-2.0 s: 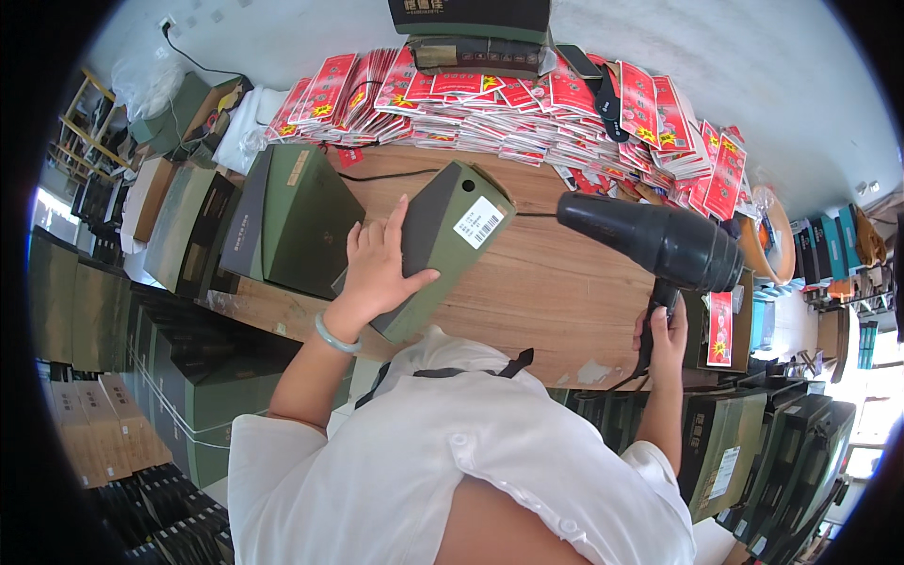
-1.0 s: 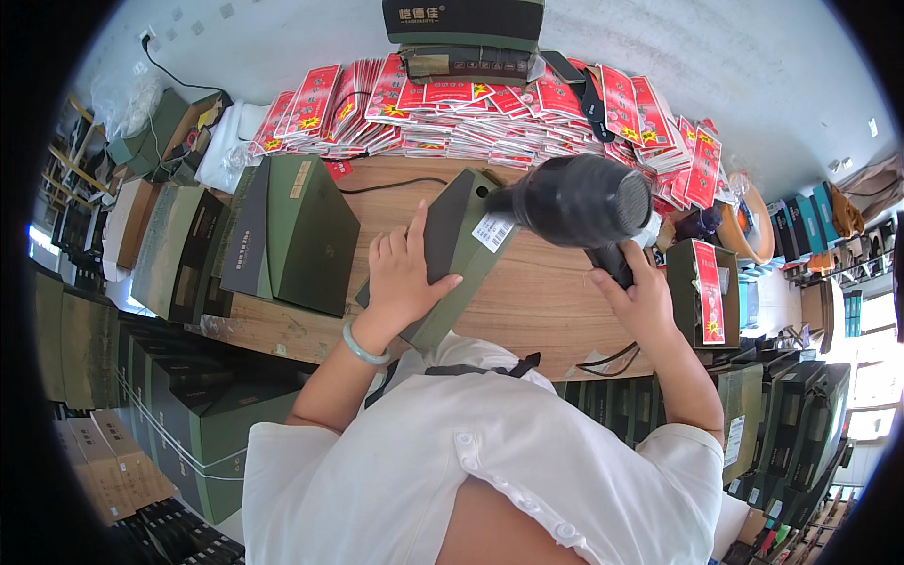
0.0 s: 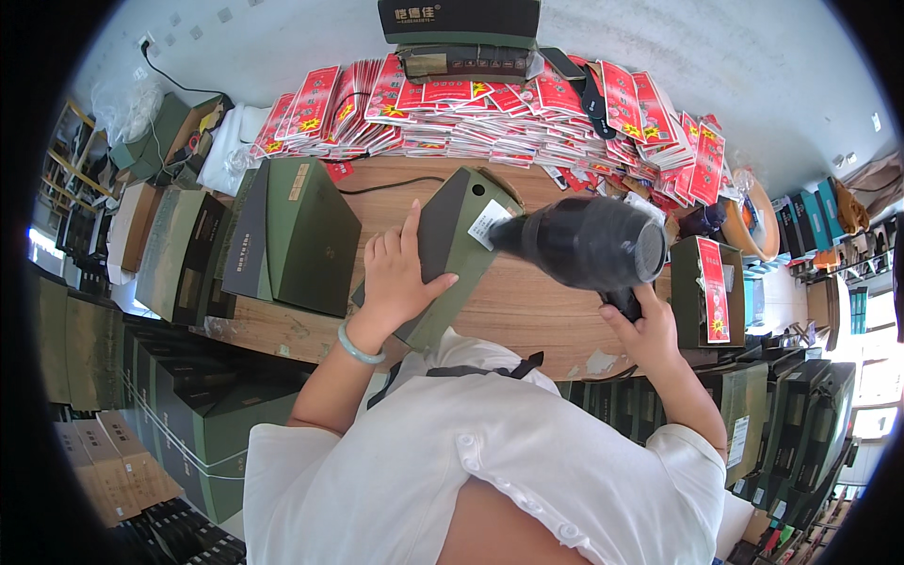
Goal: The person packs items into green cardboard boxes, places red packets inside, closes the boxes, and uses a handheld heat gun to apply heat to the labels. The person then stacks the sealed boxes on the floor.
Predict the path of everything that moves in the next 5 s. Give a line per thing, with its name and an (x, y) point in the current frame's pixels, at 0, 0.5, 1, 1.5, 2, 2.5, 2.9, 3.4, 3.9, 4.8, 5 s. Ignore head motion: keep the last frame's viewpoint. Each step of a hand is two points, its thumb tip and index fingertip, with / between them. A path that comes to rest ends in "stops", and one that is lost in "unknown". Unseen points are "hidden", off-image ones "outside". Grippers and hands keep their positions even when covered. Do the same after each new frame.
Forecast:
black hair dryer: (592, 244) (603, 226) (595, 204) (575, 197) (569, 226) (587, 259) (593, 248) (598, 202) (578, 194) (578, 243) (586, 260)
right hand: (599, 312)/(621, 272) (607, 297)/(627, 265) (603, 274)/(623, 248) (584, 270)/(605, 241) (580, 297)/(602, 261) (591, 329)/(611, 295) (595, 314)/(619, 278) (603, 277)/(623, 251) (587, 269)/(612, 232) (582, 311)/(603, 272) (586, 328)/(610, 286)

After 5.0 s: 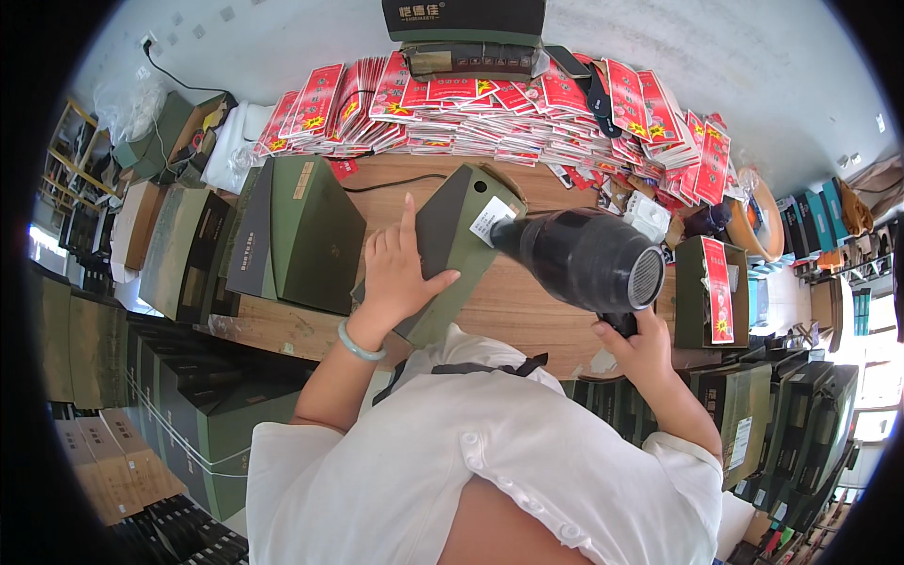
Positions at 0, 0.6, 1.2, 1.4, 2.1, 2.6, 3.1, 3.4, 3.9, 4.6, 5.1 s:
black hair dryer: (590, 260) (603, 231) (584, 193) (587, 194) (598, 241) (584, 212) (584, 210) (597, 233) (606, 232) (582, 211) (592, 227)
right hand: (591, 328)/(614, 286) (602, 301)/(624, 266) (590, 272)/(612, 241) (590, 272)/(612, 243) (602, 312)/(625, 272) (587, 289)/(612, 255) (588, 287)/(611, 249) (598, 308)/(621, 270) (603, 304)/(628, 268) (587, 282)/(610, 252) (597, 301)/(618, 267)

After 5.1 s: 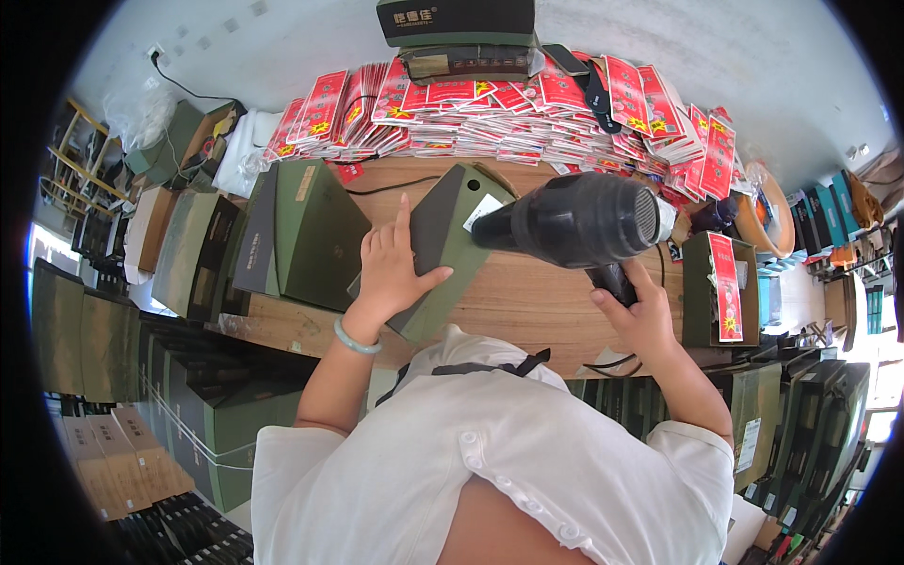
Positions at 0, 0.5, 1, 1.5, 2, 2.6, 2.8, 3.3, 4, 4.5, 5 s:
black hair dryer: (582, 220) (602, 214) (639, 194) (649, 254) (639, 261) (595, 262) stops
green shoebox with shipping label: (431, 250) (431, 250) (440, 252) (448, 253) (472, 283) (462, 285) (460, 289) stops
white barcode label: (482, 213) (482, 213) (482, 213) (482, 213) (482, 213) (482, 213) (482, 213) (482, 213) (482, 213) (482, 213) (528, 281)
left hand: (446, 275)/(401, 198) (440, 275)/(400, 198) (445, 278)/(437, 226) (442, 304)/(439, 223) (460, 344)/(480, 295) (476, 343)/(493, 300) stops
right hand: (590, 296)/(611, 262) (594, 284)/(615, 252) (608, 268)/(618, 247) (637, 273)/(633, 289) (609, 269)/(620, 249) (551, 257)/(533, 246) (552, 254)/(533, 242) (552, 262)/(525, 243) (551, 264)/(523, 246) (551, 258)/(547, 249) (554, 259)/(548, 253)

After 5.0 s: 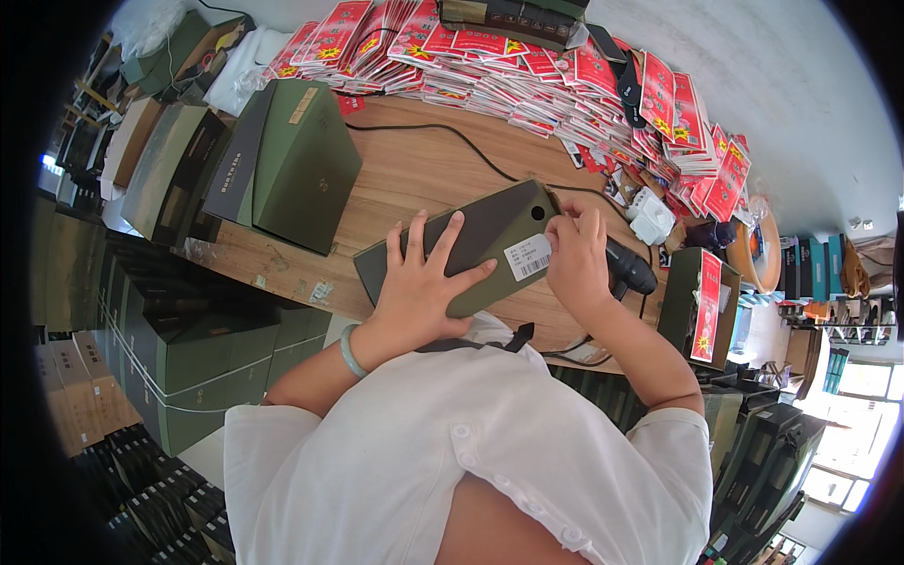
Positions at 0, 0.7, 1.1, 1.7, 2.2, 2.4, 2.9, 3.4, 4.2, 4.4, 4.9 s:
green shoebox with shipping label: (456, 256) (458, 257) (458, 259) (459, 259) (459, 257) (460, 257) (497, 198) (546, 163) stops
green and black shoebox: (282, 165) (282, 165) (282, 165) (282, 165) (282, 165) (282, 165) (282, 165) (282, 165) (339, 228) (348, 244) (345, 246)
white barcode label: (528, 257) (529, 260) (529, 265) (533, 273) (542, 283) (542, 284) (621, 274) (607, 286) (434, 251) (398, 259) (395, 263)
left hand: (464, 312)/(488, 272) (463, 314)/(491, 274) (465, 317)/(492, 275) (463, 317)/(493, 275) (462, 317)/(491, 274) (462, 315)/(491, 273) (502, 246)/(524, 192) (438, 126)/(417, 71) (296, 292)/(312, 204) (316, 305)/(328, 226) (338, 300)/(343, 276)
right hand: (557, 240)/(553, 232) (552, 256)/(548, 241) (552, 257)/(556, 253) (565, 273)/(567, 260) (572, 281)/(577, 275) (574, 280)/(578, 277) (608, 271)/(636, 264) (594, 289)/(622, 291) (443, 259)/(467, 238) (407, 267)/(429, 245) (402, 270)/(420, 244)

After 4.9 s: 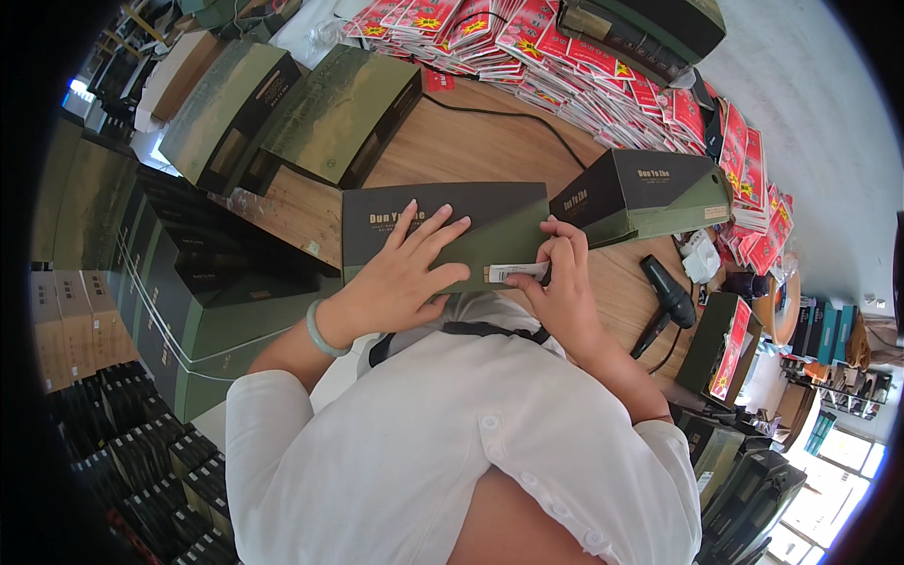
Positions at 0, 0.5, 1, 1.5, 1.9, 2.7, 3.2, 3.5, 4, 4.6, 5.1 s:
green and black shoebox: (445, 237) (445, 238) (446, 240) (442, 233) (444, 235) (445, 235) (442, 237) (443, 242) (444, 295) (446, 314) (432, 249)
white barcode label: (517, 273) (513, 267) (521, 258) (505, 256) (517, 256) (489, 114) (469, 35) stops
left hand: (439, 296)/(458, 276) (456, 306)/(502, 286) (504, 319)/(540, 280) (469, 313)/(490, 250) (502, 312)/(504, 240) (523, 285)/(542, 230) (494, 301)/(490, 242) (487, 308)/(500, 264) (323, 317)/(327, 292) (351, 338)/(377, 323) (330, 267)/(364, 255)
right hand: (512, 278)/(542, 259) (515, 275)/(539, 252) (533, 239)/(544, 242) (524, 238)/(537, 243) (525, 234)/(542, 250) (572, 242)/(639, 203) (527, 234)/(543, 204) (536, 242)/(544, 206) (570, 279)/(535, 258) (546, 259)/(506, 288) (546, 236)/(512, 243)

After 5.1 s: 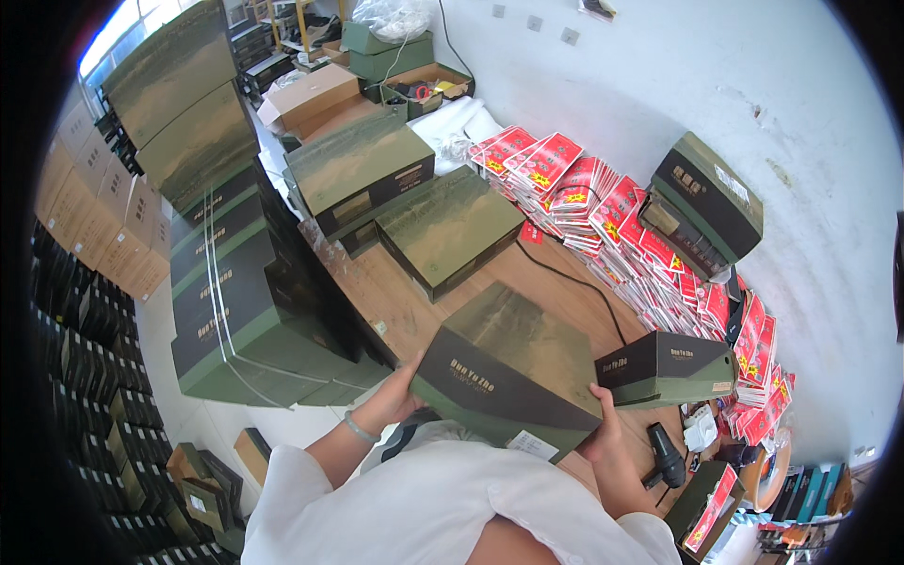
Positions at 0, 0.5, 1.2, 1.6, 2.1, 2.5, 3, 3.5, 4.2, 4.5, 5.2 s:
green shoebox with shipping label: (665, 370) (665, 370) (665, 370) (665, 370) (656, 431) (616, 428) (473, 427) (262, 511) (168, 509) stops
green and black shoebox: (508, 370) (538, 187) (574, 160) (581, 164) stops
left hand: (417, 351)/(443, 354) (443, 195)/(463, 194) (504, 168)/(505, 175) (520, 263)/(522, 246) (571, 408)/(565, 406) (607, 444)/(596, 442) (443, 467)/(459, 457) (249, 550)/(268, 536) (261, 531)/(271, 529) (271, 536)/(283, 534) (147, 349)/(151, 337)
right hand: (596, 384)/(564, 385) (600, 237)/(586, 236) (604, 189)/(607, 196) (651, 317)/(689, 319) (648, 472)/(675, 483) (618, 496)/(640, 480) (557, 468)/(564, 444) (345, 495)/(346, 472) (238, 452)/(235, 434) (201, 435)/(197, 419) (228, 352)/(233, 331)

